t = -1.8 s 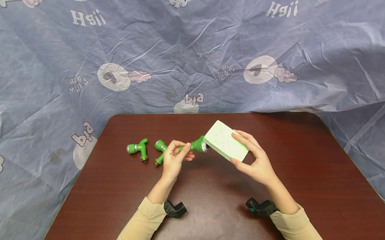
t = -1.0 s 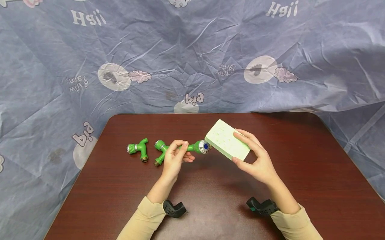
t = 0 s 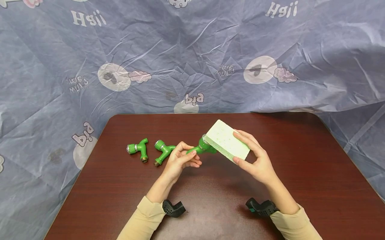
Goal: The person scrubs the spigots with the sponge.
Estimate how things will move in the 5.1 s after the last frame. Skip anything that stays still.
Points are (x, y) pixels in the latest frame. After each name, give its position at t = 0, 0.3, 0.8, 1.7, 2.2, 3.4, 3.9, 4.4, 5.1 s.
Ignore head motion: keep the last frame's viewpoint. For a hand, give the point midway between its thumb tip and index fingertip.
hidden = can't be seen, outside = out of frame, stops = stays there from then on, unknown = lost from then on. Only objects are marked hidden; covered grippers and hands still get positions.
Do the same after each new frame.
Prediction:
light green sponge: (227, 141) (222, 144) (231, 137) (230, 139) (220, 143) (226, 143) (226, 143) (220, 144) (221, 141)
green spigot: (203, 149) (202, 151) (206, 151) (204, 150) (204, 155) (200, 150) (192, 144) (193, 144) (201, 150)
right hand: (239, 147) (235, 149) (242, 142) (242, 144) (231, 151) (233, 148) (235, 148) (230, 151) (232, 148)

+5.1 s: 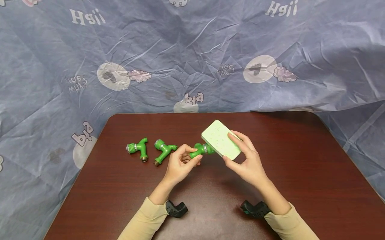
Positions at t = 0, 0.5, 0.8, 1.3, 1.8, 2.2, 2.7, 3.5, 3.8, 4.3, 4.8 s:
light green sponge: (221, 140) (223, 140) (230, 136) (228, 138) (228, 139) (224, 140) (213, 148) (218, 143) (219, 143) (219, 144) (215, 147)
green spigot: (201, 149) (201, 148) (202, 147) (194, 142) (197, 144) (197, 146) (192, 149) (196, 147) (196, 148) (196, 152) (195, 153)
left hand: (203, 156) (204, 157) (203, 155) (196, 149) (198, 150) (199, 150) (199, 151) (200, 150) (198, 148) (198, 148) (195, 146)
right hand: (232, 147) (233, 146) (238, 142) (236, 143) (237, 143) (234, 145) (224, 153) (229, 149) (231, 148) (229, 150) (226, 152)

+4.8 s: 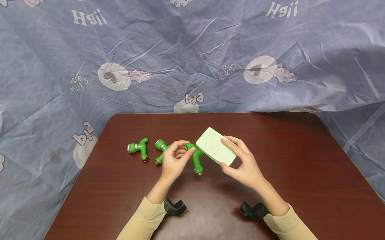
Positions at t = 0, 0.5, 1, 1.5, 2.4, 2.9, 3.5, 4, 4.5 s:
green spigot: (196, 153) (194, 151) (191, 146) (192, 145) (194, 143) (195, 143) (193, 146) stops
left hand: (196, 146) (192, 144) (186, 141) (186, 142) (190, 143) (191, 144) (193, 146) stops

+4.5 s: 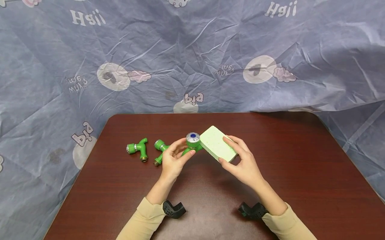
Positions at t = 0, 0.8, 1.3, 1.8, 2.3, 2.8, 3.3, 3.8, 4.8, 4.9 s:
light green sponge: (218, 145) (233, 136) (233, 135) (232, 135) stops
green spigot: (194, 146) (194, 150) (194, 154) (193, 155) stops
left hand: (195, 146) (196, 147) (195, 150) (193, 151) (193, 152) (185, 147) (168, 140) (163, 142) (169, 147) (169, 148)
right hand: (226, 149) (241, 140) stops

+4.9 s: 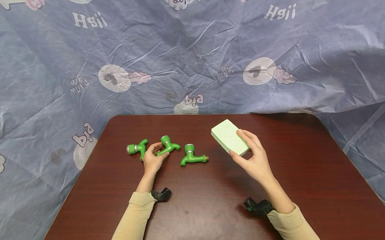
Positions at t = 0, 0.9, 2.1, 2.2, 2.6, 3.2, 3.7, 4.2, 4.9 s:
light green sponge: (230, 138) (229, 138) (230, 138) (230, 138) (228, 139) (224, 142) (220, 144) (215, 146) (229, 137)
green spigot: (168, 147) (166, 144) (174, 144) (174, 143) (182, 137) (196, 142) (199, 145) (197, 146) (203, 141)
left hand: (169, 149) (167, 148) (171, 148) (171, 148) (178, 145) (193, 150) (196, 151) stops
right hand: (238, 142) (238, 142) (238, 142) (238, 142) (237, 143) (232, 146) (228, 149) (225, 152) (235, 144)

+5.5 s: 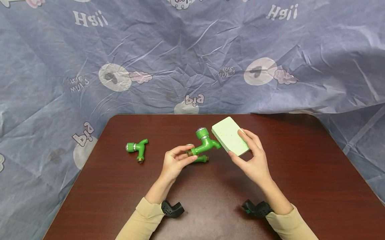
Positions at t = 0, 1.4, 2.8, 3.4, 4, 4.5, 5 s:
light green sponge: (230, 137) (230, 140) (231, 142) (228, 144) (230, 140) (227, 140) (218, 146)
green spigot: (206, 144) (206, 146) (205, 147) (202, 144) (201, 142) (202, 148) (203, 154)
left hand: (199, 153) (198, 153) (195, 150) (192, 148) (193, 149) (195, 150) (199, 153)
right hand: (238, 144) (239, 146) (241, 147) (239, 148) (239, 145) (237, 147) (228, 152)

